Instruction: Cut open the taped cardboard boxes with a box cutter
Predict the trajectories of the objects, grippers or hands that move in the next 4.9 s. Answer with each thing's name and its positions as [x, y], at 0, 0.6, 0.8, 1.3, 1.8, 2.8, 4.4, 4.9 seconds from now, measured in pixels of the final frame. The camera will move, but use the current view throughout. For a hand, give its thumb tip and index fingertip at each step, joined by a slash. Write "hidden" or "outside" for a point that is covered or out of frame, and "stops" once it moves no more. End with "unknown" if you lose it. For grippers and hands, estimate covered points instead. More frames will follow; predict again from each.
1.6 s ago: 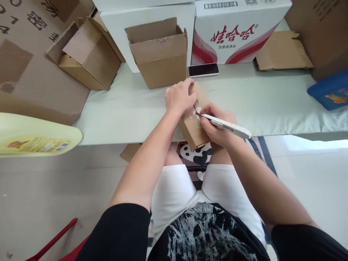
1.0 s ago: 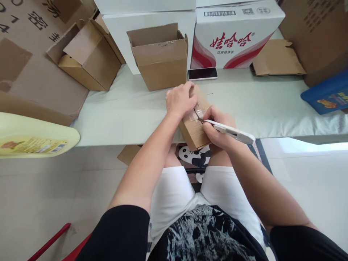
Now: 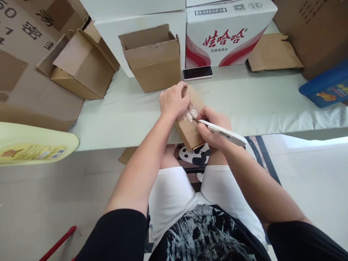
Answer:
white box cutter: [221, 132] [222, 134] [222, 134] [222, 134] [215, 134] [221, 153] [263, 148] [243, 158]
slim brown cardboard box: [190, 121] [190, 121] [191, 122] [191, 121] [191, 120] [190, 118] [216, 127] [214, 118]
left hand: [185, 94]/[188, 87] [185, 95]/[189, 88] [185, 95]/[189, 88] [185, 95]/[188, 88] [185, 96]/[188, 88] [173, 100]/[182, 96] [185, 108]/[177, 115] [184, 121]/[187, 111]
right hand: [199, 126]/[200, 121] [198, 126]/[199, 122] [198, 126]/[199, 122] [198, 126]/[198, 122] [195, 120]/[191, 119] [207, 130]/[201, 130] [252, 124]/[254, 122] [223, 136]/[224, 135]

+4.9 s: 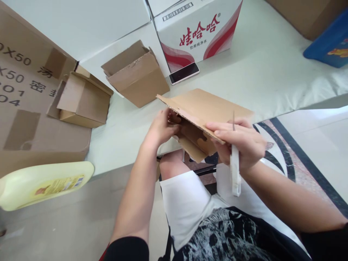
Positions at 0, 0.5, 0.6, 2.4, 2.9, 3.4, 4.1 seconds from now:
white box cutter: [235, 161] [224, 159] [226, 157] [243, 130] [229, 116] [237, 114] [233, 121]
slim brown cardboard box: [202, 120] [194, 121] [194, 119] [188, 127] [188, 113] [185, 109] [183, 111]
left hand: [177, 128]/[178, 117] [167, 120]/[170, 116] [166, 119]/[168, 116] [160, 119]/[161, 118] [154, 111]/[159, 111] [184, 142]/[178, 135] [175, 132]/[167, 132]
right hand: [211, 139]/[209, 140] [198, 143]/[202, 147] [201, 137]/[205, 142] [222, 129]/[229, 123] [211, 112]/[225, 106] [216, 111]/[223, 110] [216, 113]/[219, 115]

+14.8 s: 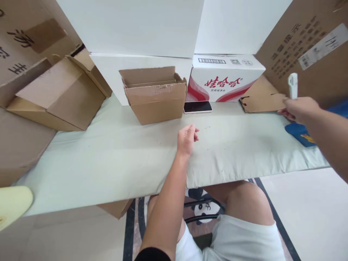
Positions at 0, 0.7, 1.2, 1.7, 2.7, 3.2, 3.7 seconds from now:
white box cutter: hidden [206, 122] [161, 128] [107, 111] [74, 74] [68, 73] [60, 71]
wider brown cardboard box: [59, 96] [59, 96] [59, 96] [59, 96] [78, 103] [74, 106] [83, 106]
left hand: [195, 124]/[197, 133] [177, 130]/[178, 133] [158, 129]/[160, 130] [108, 146]/[115, 150] [132, 145]/[129, 149] [149, 143]/[146, 148] [141, 144]/[139, 149]

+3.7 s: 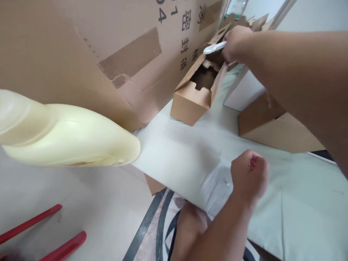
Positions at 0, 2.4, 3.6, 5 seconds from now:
white box cutter: [215, 48] outside outside hidden
wider brown cardboard box: [200, 87] outside [315, 172] outside
left hand: [262, 163]/[263, 169] outside outside outside
right hand: [213, 37]/[213, 49] outside outside outside

